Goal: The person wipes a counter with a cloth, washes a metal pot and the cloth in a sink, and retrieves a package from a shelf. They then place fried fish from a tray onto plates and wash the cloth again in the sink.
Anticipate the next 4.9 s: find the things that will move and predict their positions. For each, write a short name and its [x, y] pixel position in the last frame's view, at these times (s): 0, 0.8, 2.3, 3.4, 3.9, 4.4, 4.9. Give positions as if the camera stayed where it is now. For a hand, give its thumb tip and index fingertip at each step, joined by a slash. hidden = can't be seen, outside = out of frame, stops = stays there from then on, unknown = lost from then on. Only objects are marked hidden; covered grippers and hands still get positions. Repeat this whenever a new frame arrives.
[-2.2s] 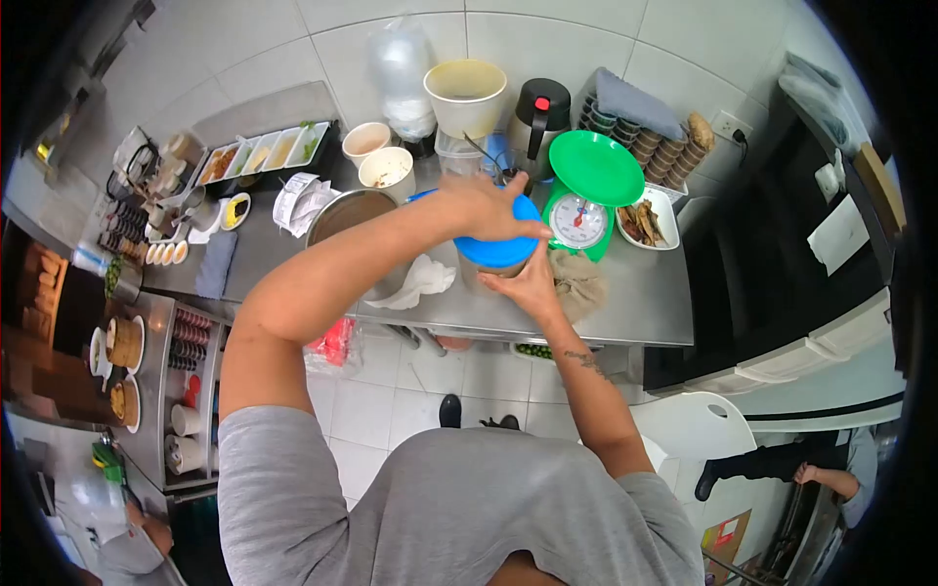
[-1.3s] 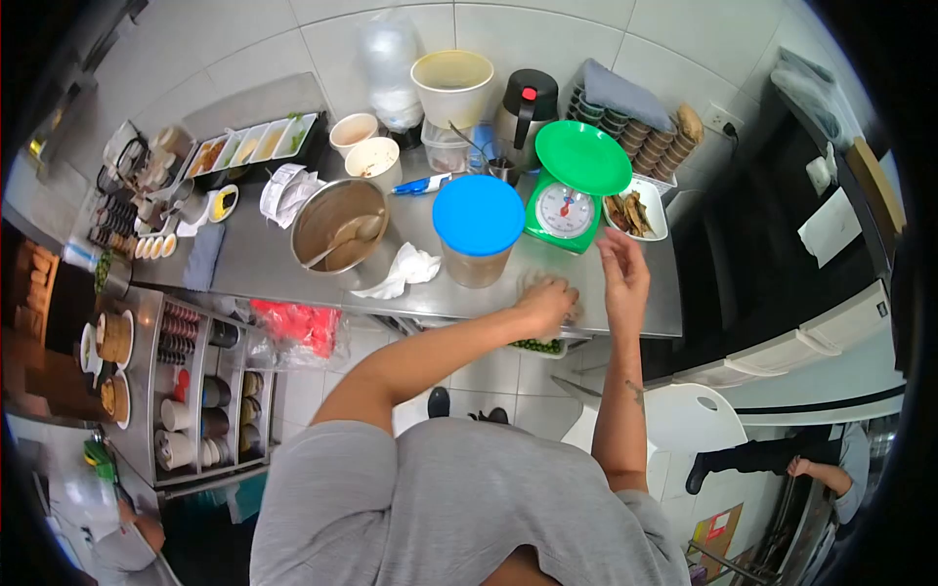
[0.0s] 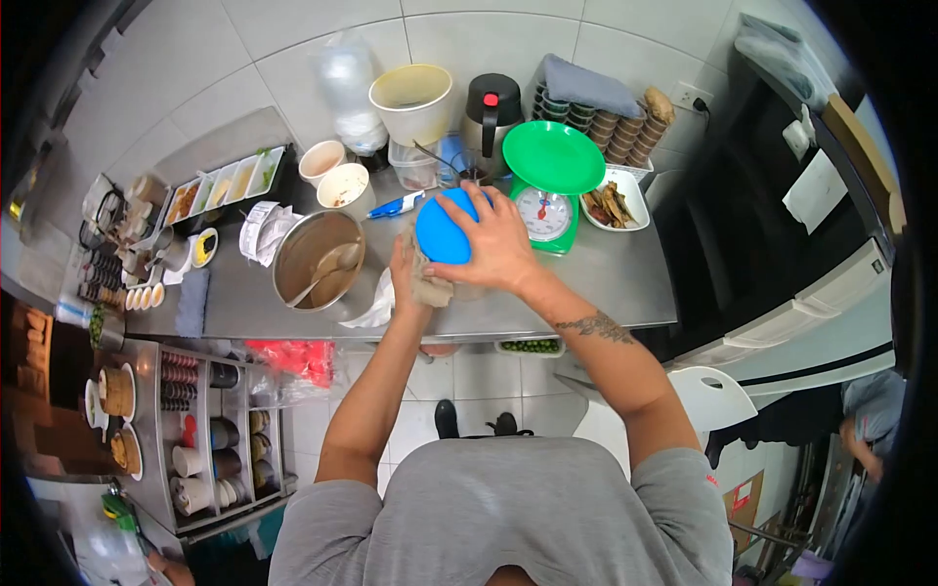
clear container with blue lid: [450, 237] [461, 256] [273, 450] hidden hidden hidden hidden
beige cloth: [431, 281] [473, 367] [310, 480] [239, 415] [293, 432] [456, 383] [475, 257]
left hand: [416, 237]/[424, 225] [440, 340]/[465, 334] [270, 460]/[285, 446] [228, 419]/[228, 409] [289, 423]/[296, 417] [448, 383]/[441, 355] [481, 235]/[473, 201]
right hand: [439, 270]/[445, 198] [467, 283]/[452, 204] [261, 474]/[222, 454] [230, 431]/[218, 415] [287, 437]/[298, 425] [463, 381]/[464, 366] [530, 201]/[580, 182]

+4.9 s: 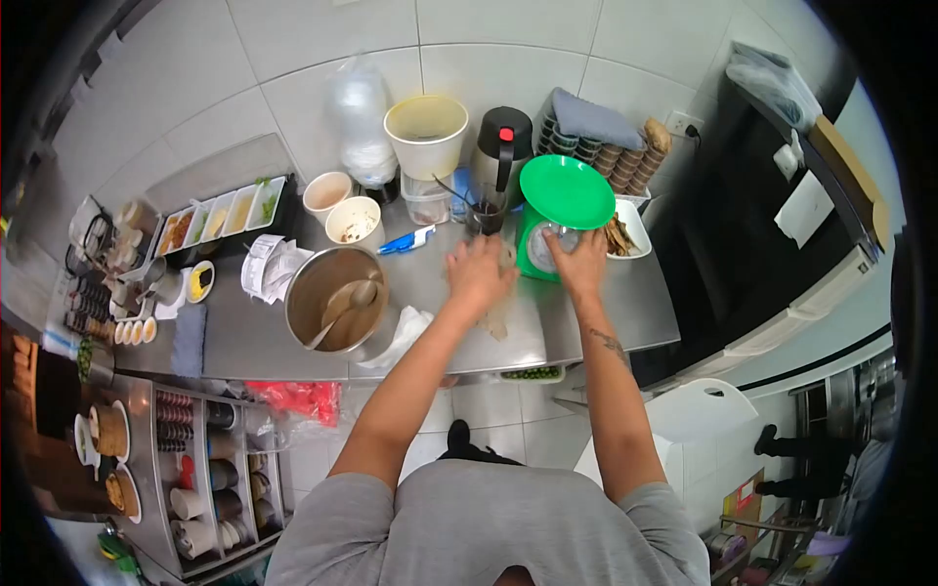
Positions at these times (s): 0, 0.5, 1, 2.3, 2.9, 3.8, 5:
beige cloth: [498, 293] [490, 320] [524, 252] [439, 279] [387, 309] [305, 358] [431, 304]
green kitchen scale: [561, 217] [569, 263] [615, 309] [555, 220] stops
metal pot with ladle: [340, 303] [340, 303] [340, 303] [340, 303] [340, 303] [350, 297] [639, 302]
white paper towel: [400, 337] [400, 337] [400, 337] [400, 337] [401, 335] [409, 283] [663, 383]
left hand: [504, 270]/[495, 237] [488, 307]/[490, 285] [554, 241]/[553, 213] [465, 269]/[452, 245] [478, 393]/[491, 372] [298, 320]/[296, 309] [455, 298]/[440, 269]
right hand: [548, 235]/[593, 215] [541, 272]/[565, 251] [622, 328]/[629, 316] [582, 239]/[592, 230] [423, 312]/[422, 301] [413, 251]/[403, 251] [691, 340]/[687, 336]

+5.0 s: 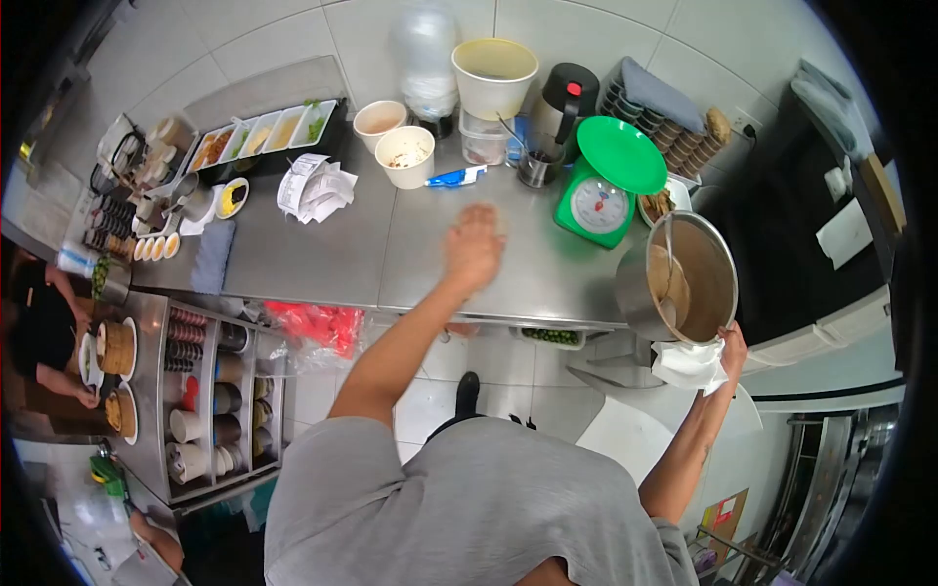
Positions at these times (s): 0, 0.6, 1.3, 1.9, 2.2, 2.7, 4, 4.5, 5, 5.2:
beige cloth: [475, 242] [410, 265] [469, 238] [511, 245] [511, 245] [511, 245] [399, 248] [640, 308] [619, 303] [511, 281]
metal pot with ladle: [679, 280] [724, 328] [725, 326] [696, 319] [679, 309] [698, 319] [728, 358] [758, 440] [759, 464] [762, 447]
white paper towel: [690, 365] [715, 396] [712, 399] [673, 389] [655, 379] [681, 398] [703, 436] [717, 503] [725, 521] [732, 506]
white paper cup with food scraps: [406, 155] [406, 155] [406, 155] [400, 150] [653, 215] [714, 339] [740, 379] [763, 461] [766, 483] [771, 470]
blue and white utility knife: [456, 177] [456, 177] [456, 177] [456, 177] [456, 177] [471, 175] [376, 104] stops
left hand: [500, 239]/[490, 208] [385, 243]/[392, 232] [499, 234]/[501, 209] [392, 176]/[395, 167] [608, 244]/[620, 238] [460, 186]/[462, 170] [417, 251]/[412, 217] [652, 327]/[679, 319] [642, 299]/[652, 273] [526, 289]/[531, 255]
right hand: [722, 329]/[719, 324] [751, 382]/[747, 382] [752, 387]/[745, 383] [716, 376]/[716, 375] [701, 358]/[702, 365] [721, 381]/[724, 368] [741, 420]/[744, 408] [752, 498]/[758, 489] [752, 520]/[752, 512] [759, 502]/[758, 495]

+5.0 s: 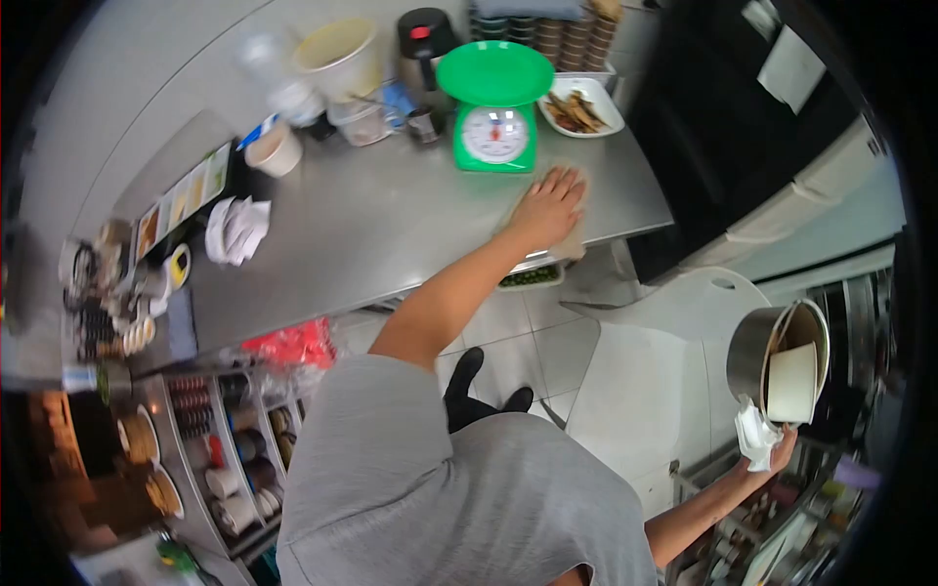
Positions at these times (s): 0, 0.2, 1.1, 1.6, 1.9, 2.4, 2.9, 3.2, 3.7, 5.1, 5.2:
beige cloth: [554, 227] [423, 247] [377, 277] [544, 333] [418, 288] [526, 426] [621, 411] [675, 482] [670, 528] hidden hidden
metal pot with ladle: [778, 360] [778, 340] [709, 396] [685, 520] [669, 569] outside outside outside outside outside outside
white paper towel: [756, 434] [760, 414] [675, 469] [633, 569] outside outside outside outside outside outside outside
white paper cup with food scraps: [791, 382] [795, 365] [725, 428] [683, 550] outside outside outside outside outside outside outside
left hand: [579, 215]/[581, 183] [442, 249]/[434, 213] [405, 292]/[419, 259] [561, 316]/[571, 303] [425, 308]/[431, 291] [545, 429]/[554, 413] [626, 424]/[629, 413] [678, 491]/[680, 487] [670, 537]/[673, 532] outside outside
right hand: [786, 428]/[784, 418] [789, 405]/[786, 396] [707, 475]/[708, 464] [654, 580]/[658, 574] outside outside outside outside outside outside outside

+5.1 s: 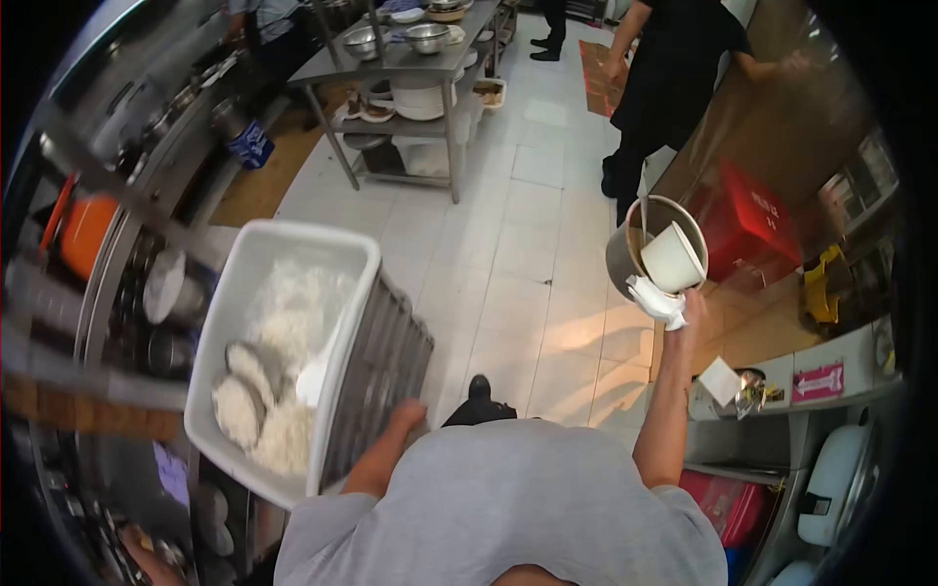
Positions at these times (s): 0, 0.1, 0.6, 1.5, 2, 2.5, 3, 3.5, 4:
beige cloth: hidden hidden [470, 144] [552, 6] outside outside [590, 11] [631, 7] [638, 12]
metal pot with ladle: [655, 249] [642, 210] [584, 83] [580, 22] [605, 16] [646, 12] [679, 15] [693, 44] [693, 63]
white paper towel: [657, 300] [642, 256] [588, 104] [577, 28] [596, 17] [640, 12] [672, 13] [688, 43] [685, 63]
white paper cup with food scraps: [671, 258] [657, 214] [591, 78] [582, 9] outside outside [594, 10] [636, 7] [642, 13]
left hand: [424, 408]/[418, 411] [438, 337]/[438, 335] [471, 124]/[468, 131] [573, 8]/[579, 8] outside outside [591, 8]/[590, 8] [633, 5]/[632, 5] [639, 11]/[639, 11]
right hand: [687, 290]/[687, 291] [671, 242]/[672, 241] [604, 88]/[602, 86] [588, 24]/[590, 26] [607, 16]/[608, 17] [650, 12]/[650, 13] [679, 14]/[680, 16] [694, 43]/[695, 46] [694, 65]/[696, 68]

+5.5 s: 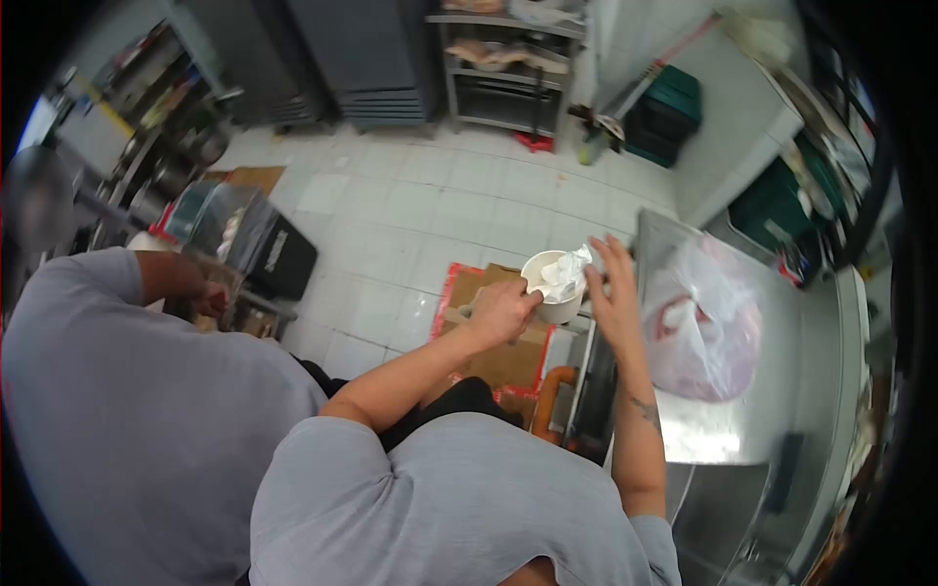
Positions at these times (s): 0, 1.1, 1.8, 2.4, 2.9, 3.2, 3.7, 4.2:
beige cloth: hidden [554, 370] [703, 569] [725, 526] [744, 418] stops
clear plastic tub with sponges: outside outside outside outside [693, 525] [662, 506] [664, 524] [664, 524]
white mesh dishcloth: hidden hidden hidden outside [690, 529] [687, 524] [687, 562] [689, 557]
left hand: [530, 308]/[532, 302] [604, 408]/[612, 405] [734, 574]/[734, 573] [778, 535]/[785, 532] [684, 525]/[690, 520] [698, 521]/[703, 519] [701, 564]/[700, 568] [708, 567]/[716, 558]
right hand: [590, 271]/[597, 244] [673, 521]/[681, 509] outside outside [671, 537]/[682, 544] [648, 514]/[653, 522] [642, 538]/[646, 540] [684, 568]/[689, 565]

